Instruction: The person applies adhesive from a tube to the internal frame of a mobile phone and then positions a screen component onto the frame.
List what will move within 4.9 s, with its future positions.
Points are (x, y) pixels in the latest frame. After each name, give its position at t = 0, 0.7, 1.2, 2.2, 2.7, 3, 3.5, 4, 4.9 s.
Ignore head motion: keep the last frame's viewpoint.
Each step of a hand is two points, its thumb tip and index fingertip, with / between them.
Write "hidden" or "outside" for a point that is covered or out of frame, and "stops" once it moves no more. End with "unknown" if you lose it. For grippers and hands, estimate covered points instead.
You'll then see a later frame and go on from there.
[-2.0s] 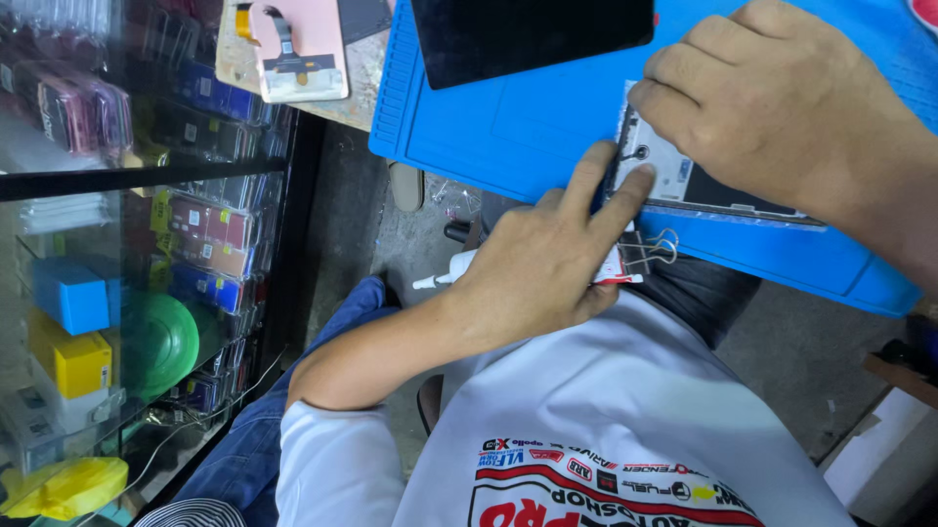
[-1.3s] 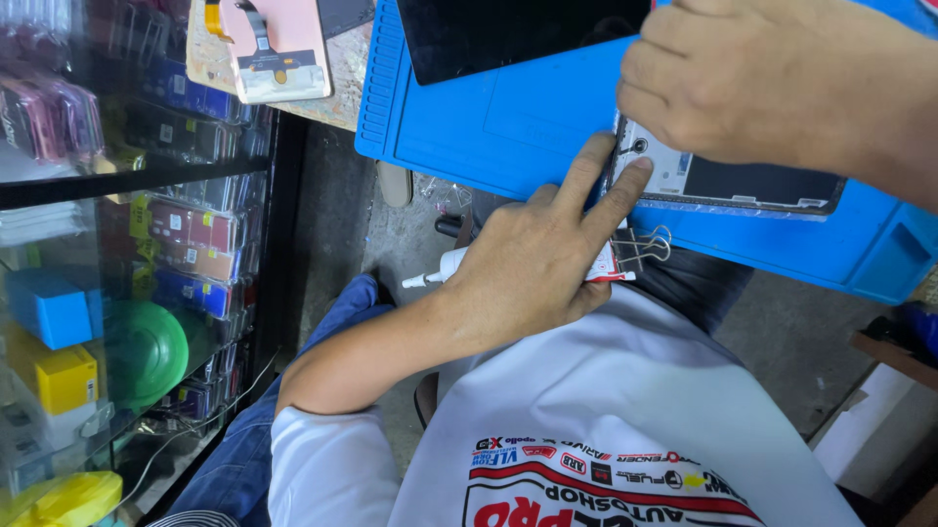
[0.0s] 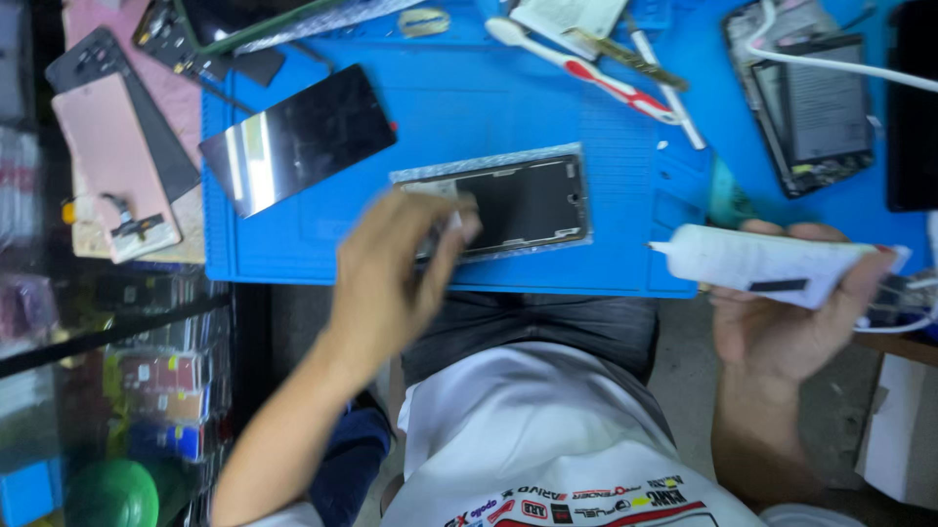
white and red adhesive tube: (774, 265) (777, 223) (777, 335) (810, 241) (695, 260) (389, 330) (492, 294) (483, 295) (502, 296)
small white tube cap: (456, 222) (508, 97) stops
gold curved tweezers: (630, 60) (630, 60) (630, 60) (630, 60) (630, 60) (630, 60) (570, 166) (520, 254) (506, 241)
left hand: (461, 230)/(460, 211) (657, 225)/(670, 197) (621, 336)/(625, 325) (382, 258)/(373, 226) (712, 312)/(682, 194) (413, 358)/(396, 260) (516, 304)/(508, 270) (491, 290)/(510, 276) (515, 307)/(529, 284)
right hand: (882, 265)/(797, 252) (890, 217)/(819, 211) (898, 323)/(835, 292) outside/(857, 227) (787, 243)/(719, 229) (656, 333)/(635, 317) (695, 14)/(697, 9) (553, 259)/(543, 241) (545, 238)/(526, 227)

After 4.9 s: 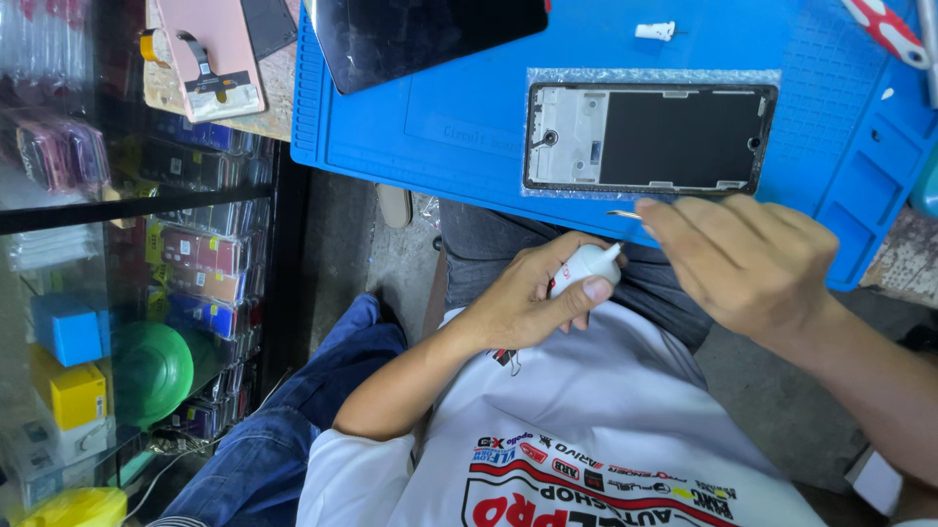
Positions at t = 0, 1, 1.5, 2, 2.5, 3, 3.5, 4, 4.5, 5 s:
white and red adhesive tube: (583, 272) (567, 278) (568, 275) (560, 286) (556, 294) (554, 286) (551, 285) (547, 292) (537, 304) (534, 297)
gold curved tweezers: (633, 215) (627, 221) (625, 223) (631, 226) (644, 234) (648, 229) (633, 225) (628, 225) (659, 226) (618, 232)
left hand: (601, 288)/(613, 266) (574, 247)/(595, 239) (571, 248)/(594, 244) (558, 235)/(591, 253) (571, 271)/(581, 245) (562, 253)/(586, 249) (549, 238)/(588, 252) (543, 228)/(594, 253) stops
right hand: (662, 220)/(649, 204) (663, 248)/(645, 217) (654, 237)/(641, 215) (657, 244)/(646, 223) (656, 251)/(651, 223) (663, 246)/(659, 223) (652, 240)/(648, 222) (656, 242)/(646, 222) (671, 240)/(678, 226) (640, 248)/(636, 226)

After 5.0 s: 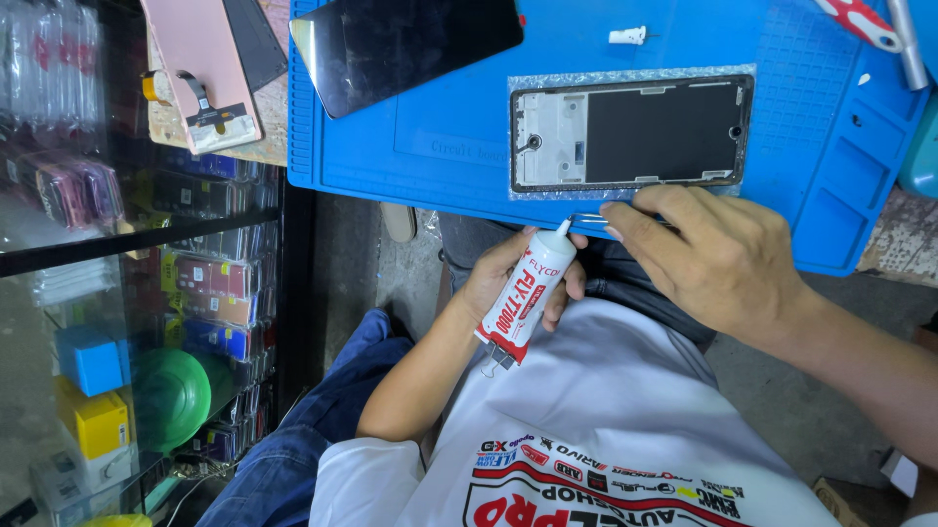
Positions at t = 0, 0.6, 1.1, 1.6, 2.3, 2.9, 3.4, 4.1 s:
white and red adhesive tube: (528, 293) (526, 292) (527, 296) (537, 323) (594, 325) (592, 315) (598, 327) (651, 280)
gold curved tweezers: (596, 220) (595, 213) (618, 204) (758, 42) stops
left hand: (527, 224)/(583, 241) (528, 222)/(584, 243) (530, 224)/(585, 249) (559, 273)/(603, 288) (612, 362)/(627, 290) (613, 348)/(624, 283) (609, 349)/(643, 304) (662, 307)/(677, 245)
right hand: (622, 233)/(614, 212) (629, 228)/(611, 207) (630, 214)/(632, 200) (646, 305)/(645, 269) (667, 317)/(673, 307) (699, 314)/(727, 301) (665, 322)/(666, 303) (811, 354)/(799, 354)

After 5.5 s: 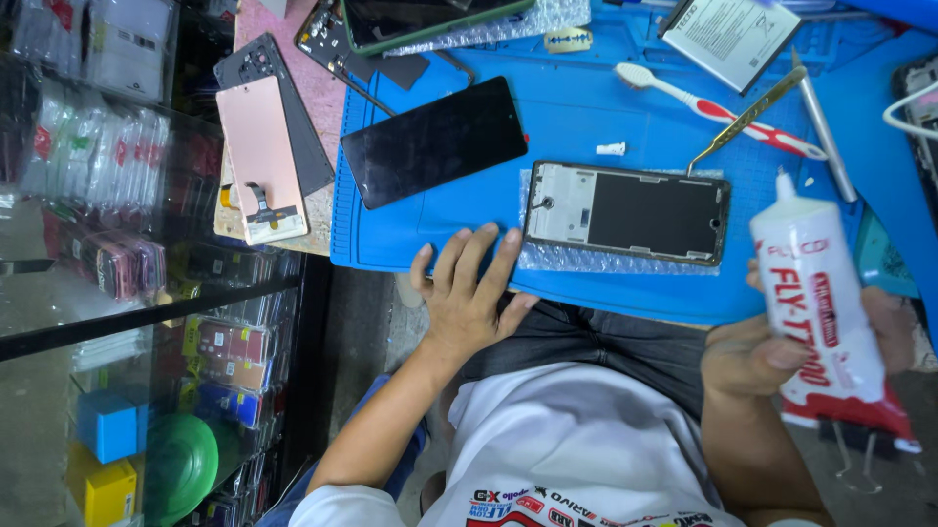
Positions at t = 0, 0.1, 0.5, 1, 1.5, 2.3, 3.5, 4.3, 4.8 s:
white and red adhesive tube: (818, 307) (874, 300) (830, 291) (661, 149) (643, 189) (731, 184) (649, 147) (647, 149) (639, 158)
open phone frame: (626, 212) (626, 212) (598, 226) (602, 230) (606, 243) (606, 243) (599, 218) stops
left hand: (537, 292)/(512, 235) (543, 292)/(512, 231) (539, 287)/(520, 230) (536, 266)/(530, 231) (572, 278)/(567, 230) (648, 257)/(695, 194) (564, 263)/(539, 221) stops
right hand: (799, 341)/(879, 285) (849, 357)/(885, 280) (895, 308)/(853, 284) (753, 123)/(694, 123) (732, 148)/(693, 89) (869, 167)/(770, 133) (727, 129)/(682, 125) (722, 129)/(675, 121) (713, 142)/(670, 130)

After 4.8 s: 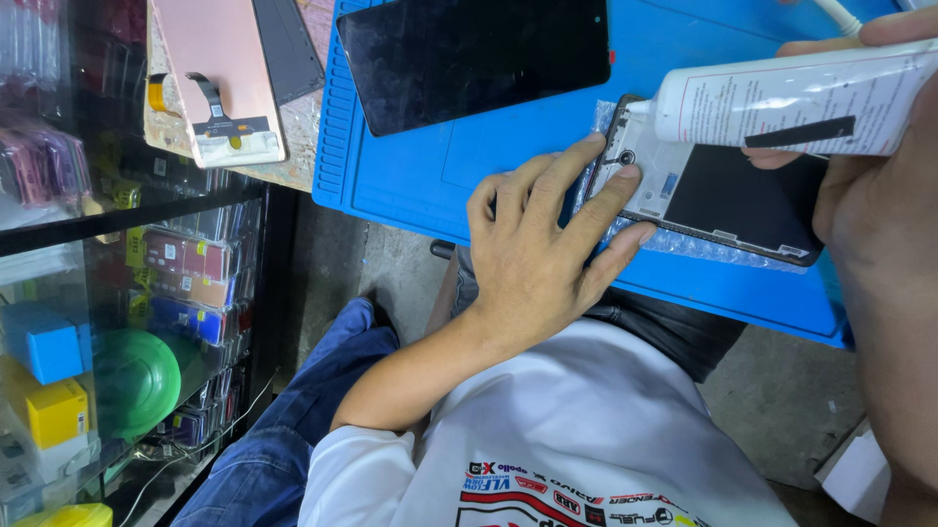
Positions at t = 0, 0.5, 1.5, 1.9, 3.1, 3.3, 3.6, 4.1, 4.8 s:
right hand: outside/(857, 66) (937, 112)/(853, 77) (928, 102)/(828, 79) (924, 99)/(809, 93) outside/(829, 108) outside/(830, 106) (932, 147)/(831, 106) (915, 156)/(832, 109) (895, 167)/(832, 111)

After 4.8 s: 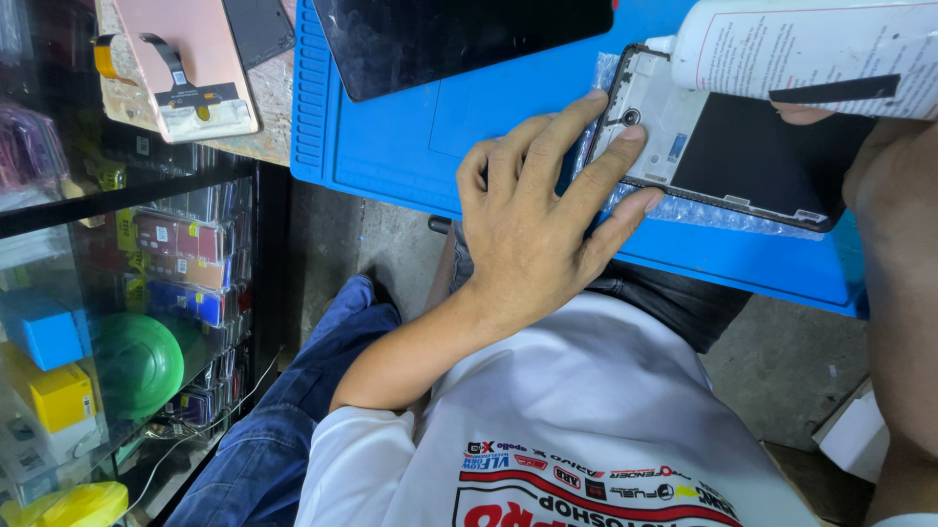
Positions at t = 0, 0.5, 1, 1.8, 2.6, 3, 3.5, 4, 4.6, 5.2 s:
white and red adhesive tube: (812, 53) (814, 59) (822, 111) (813, 126) (815, 129) (819, 130) (821, 134) (817, 137) (834, 131) (817, 143)
open phone frame: (725, 141) (727, 142) (704, 145) (700, 154) (702, 156) (702, 156) (700, 155) (698, 156) (705, 150) (707, 157)
left hand: (657, 197)/(636, 135) (656, 199)/(635, 137) (657, 209)/(631, 154) (656, 215)/(630, 164) (658, 216)/(630, 163) (658, 216)/(630, 163) (657, 215)/(630, 162) (656, 216)/(630, 163) (656, 221)/(680, 154) (695, 236)/(690, 160)
right hand: (932, 113)/(858, 53) (905, 122)/(849, 60) outside/(886, 103) outside/(868, 116) outside/(875, 119) outside/(887, 111) outside/(886, 123) outside/(884, 126) outside/(902, 125) outside/(878, 135)

